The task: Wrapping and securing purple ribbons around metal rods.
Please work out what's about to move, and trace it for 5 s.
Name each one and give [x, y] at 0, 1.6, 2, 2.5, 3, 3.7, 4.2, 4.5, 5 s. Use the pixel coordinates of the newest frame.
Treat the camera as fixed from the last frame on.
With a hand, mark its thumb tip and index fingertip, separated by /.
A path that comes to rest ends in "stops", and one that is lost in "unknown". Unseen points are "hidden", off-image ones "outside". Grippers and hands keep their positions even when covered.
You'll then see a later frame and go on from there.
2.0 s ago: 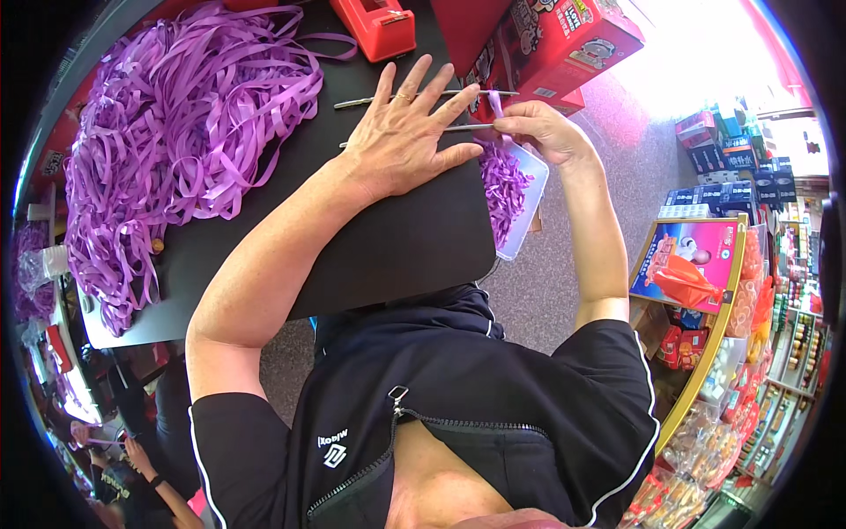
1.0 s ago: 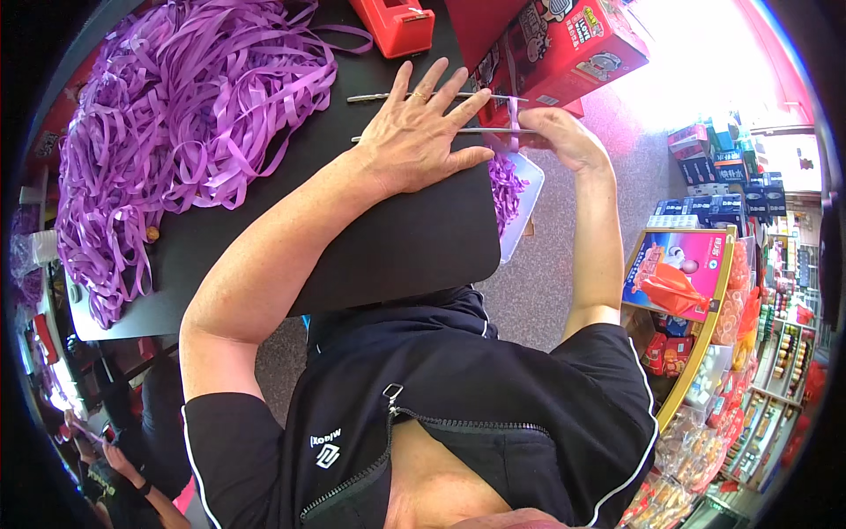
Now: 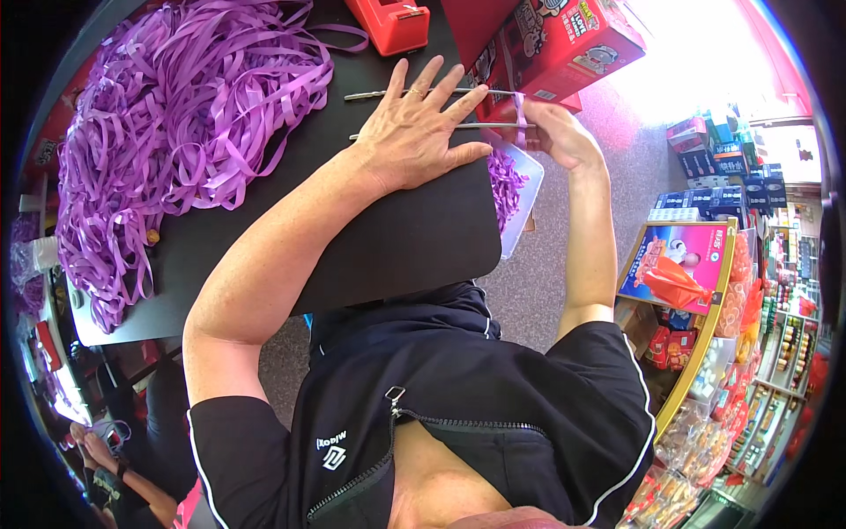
purple ribbon: hidden hidden hidden hidden hidden [143, 131] [166, 196] [412, 154] [364, 56]
right hand: [522, 107]/[510, 113] [487, 220]/[482, 219] [510, 216]/[505, 209] [583, 175]/[576, 157] [184, 231]/[178, 205] [143, 112]/[132, 99] unknown

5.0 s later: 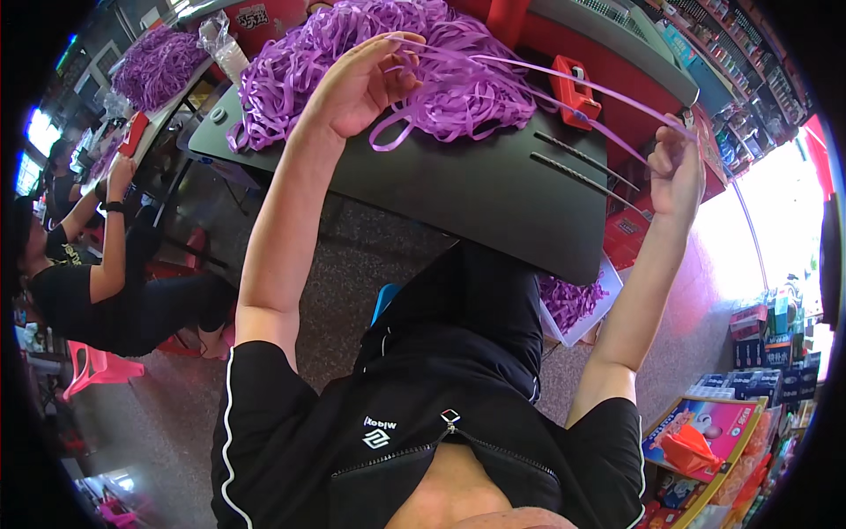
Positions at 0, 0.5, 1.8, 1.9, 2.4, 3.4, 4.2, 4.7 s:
purple ribbon: [582, 95] [583, 100] [540, 212] [535, 210] [517, 163] [517, 159] [603, 180] [678, 189]
left hand: [390, 42]/[416, 45] outside [518, 83]/[511, 92] [499, 52]/[498, 62] [430, 1]/[428, 6] [338, 87]/[354, 91] [404, 11]/[402, 19] [569, 192]/[570, 182]
right hand: [693, 130]/[667, 115] [681, 148]/[660, 140] [562, 314]/[546, 301] [537, 314]/[525, 301] [563, 168]/[547, 141] [527, 63]/[513, 62] [736, 146]/[729, 131] [713, 155]/[701, 144]

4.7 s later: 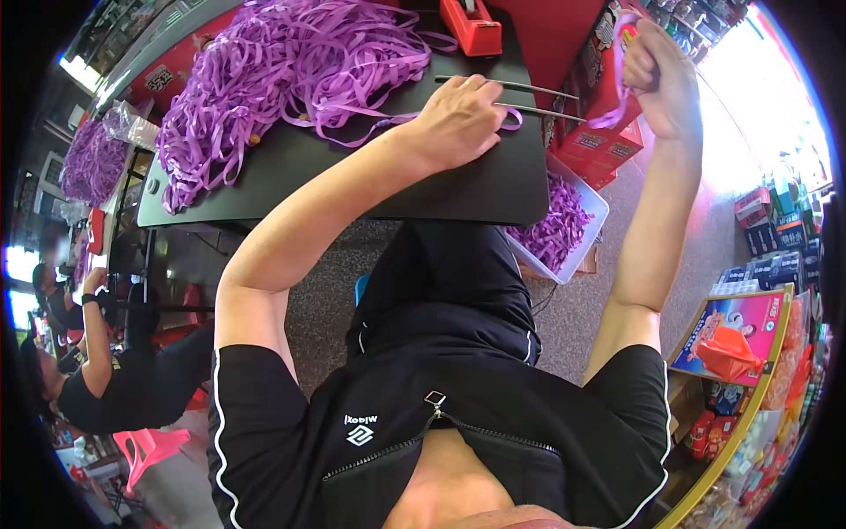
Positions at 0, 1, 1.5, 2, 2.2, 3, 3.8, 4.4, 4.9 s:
purple ribbon: [619, 82] [557, 147] [601, 114] [572, 102] [562, 111] [555, 114] [542, 134] [533, 143] [536, 138]
left hand: [491, 127]/[490, 116] [459, 60]/[464, 39] [599, 65]/[592, 80] [565, 72]/[554, 76] [555, 74]/[553, 70] [560, 97]/[553, 93] stops
right hand: [646, 29]/[628, 22] [559, 55]/[523, 52] [623, 130]/[607, 128] [587, 118]/[573, 118] [568, 118]/[554, 120] [557, 123]/[553, 117] [532, 164]/[531, 161] [512, 185]/[504, 191] [512, 190]/[506, 190]

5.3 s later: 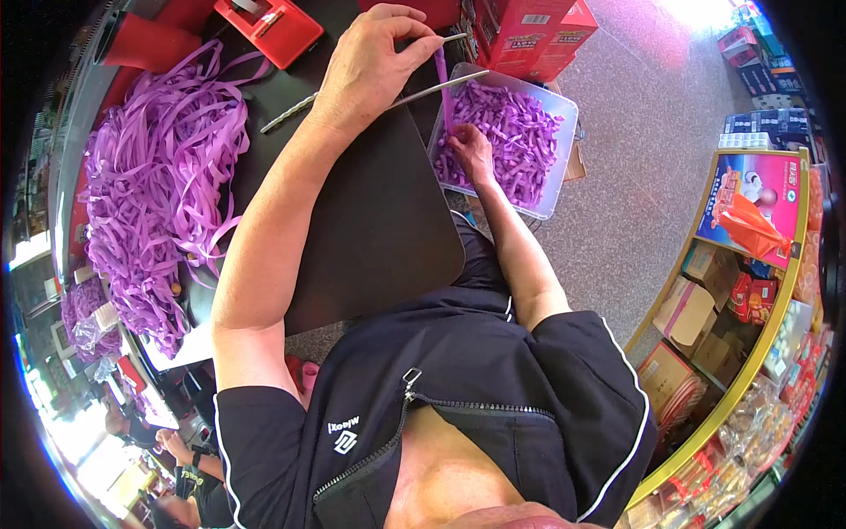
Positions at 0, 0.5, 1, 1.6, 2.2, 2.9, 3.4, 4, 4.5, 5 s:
purple ribbon: [444, 90] [444, 93] [460, 119] [469, 159] [501, 198] [423, 4] [442, 32] [466, 66] [469, 131] [456, 74]
left hand: [443, 42]/[434, 35] [443, 43]/[432, 33] [437, 39]/[426, 29] [425, 37]/[418, 29] [430, 34]/[423, 29] [423, 49]/[425, 37] [412, 61]/[419, 45] [414, 56]/[429, 37] [417, 48]/[432, 31] [418, 49]/[431, 30]
right hand: [450, 139]/[455, 132] [452, 143]/[455, 138] [478, 200]/[479, 192] [506, 279]/[504, 269] [542, 402]/[532, 368] outside outside [470, 128]/[464, 120] [507, 230]/[495, 214] [511, 120]/[479, 89]

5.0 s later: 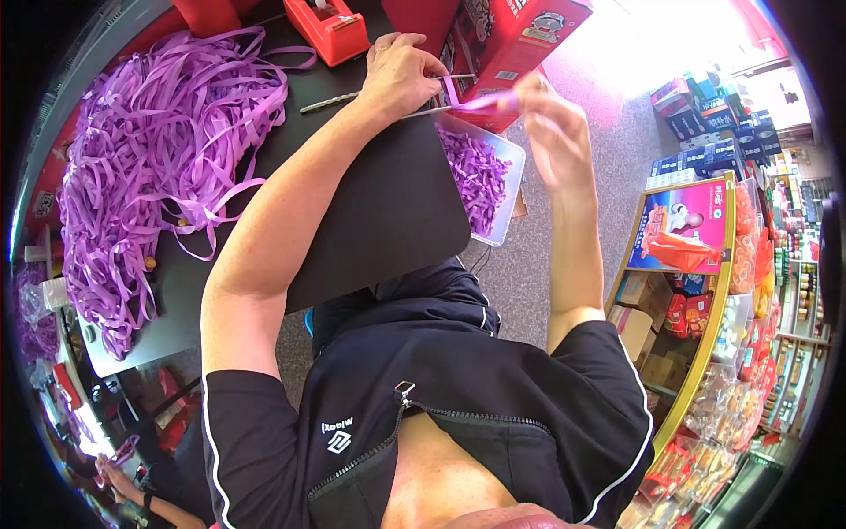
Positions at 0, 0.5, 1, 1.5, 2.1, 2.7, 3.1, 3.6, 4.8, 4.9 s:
purple ribbon: [465, 99] [444, 69] [450, 96] [449, 103] [451, 100] [448, 96] [445, 94] [444, 96] hidden hidden
left hand: [426, 82]/[437, 70] [427, 84]/[436, 70] [427, 80]/[441, 67] [426, 83]/[436, 70] [462, 58]/[457, 77] [403, 55]/[432, 65] [406, 59]/[436, 66] [406, 54]/[435, 61] [404, 58]/[455, 51] [406, 58]/[458, 53]
right hand: [519, 120]/[499, 102] [442, 31]/[427, 27] [438, 92]/[428, 93] [470, 122]/[453, 126] [479, 84]/[455, 115] [447, 28]/[427, 28] outside/[345, 16] [361, 1]/[370, 16] [360, 21]/[365, 33] [365, 20]/[367, 34]

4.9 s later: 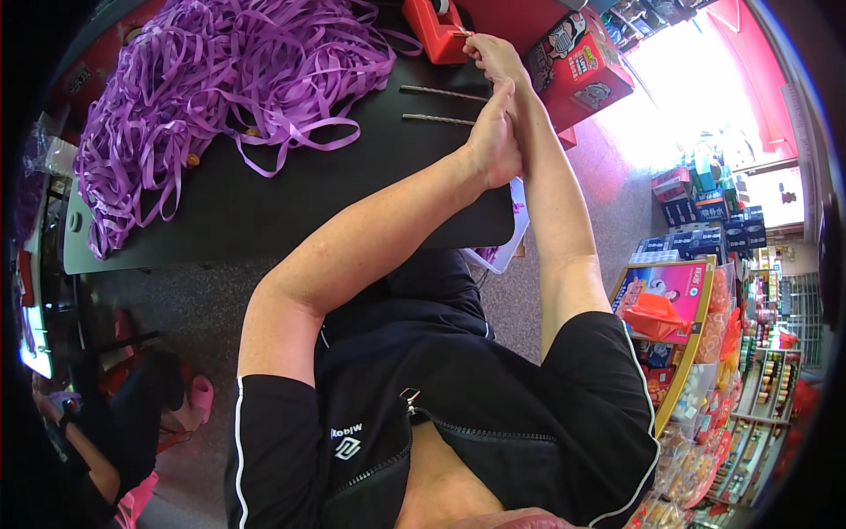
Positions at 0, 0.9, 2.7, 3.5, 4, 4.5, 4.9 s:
left hand: [506, 81]/[539, 93] [521, 113]/[528, 107] [514, 108]/[509, 99] stops
right hand: [468, 40]/[463, 51] [546, 104]/[527, 106] [512, 117]/[509, 122] [506, 117]/[518, 117] [507, 131]/[483, 122] [516, 129]/[501, 125] [536, 107]/[508, 123]

